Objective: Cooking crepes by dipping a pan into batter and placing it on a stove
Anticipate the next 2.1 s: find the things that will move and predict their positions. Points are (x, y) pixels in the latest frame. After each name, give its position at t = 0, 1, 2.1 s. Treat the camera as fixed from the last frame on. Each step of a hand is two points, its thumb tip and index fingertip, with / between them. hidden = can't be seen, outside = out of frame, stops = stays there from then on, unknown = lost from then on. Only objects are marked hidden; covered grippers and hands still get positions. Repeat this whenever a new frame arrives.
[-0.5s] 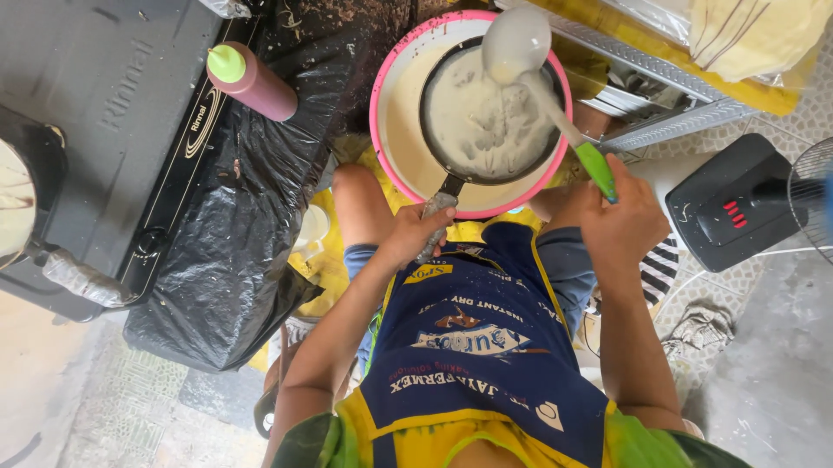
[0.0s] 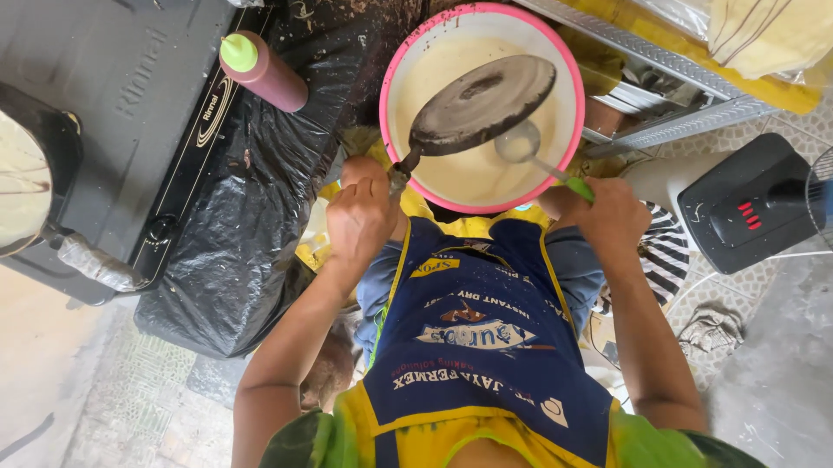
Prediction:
metal ladle with green handle: (541, 162) (521, 195) (521, 195)
black crepe pan with wrapped handle: (482, 105) (479, 64) outside
left hand: (398, 189)/(377, 191) (417, 180)/(400, 170) outside
right hand: (580, 196)/(583, 183) (362, 100)/(371, 89) outside

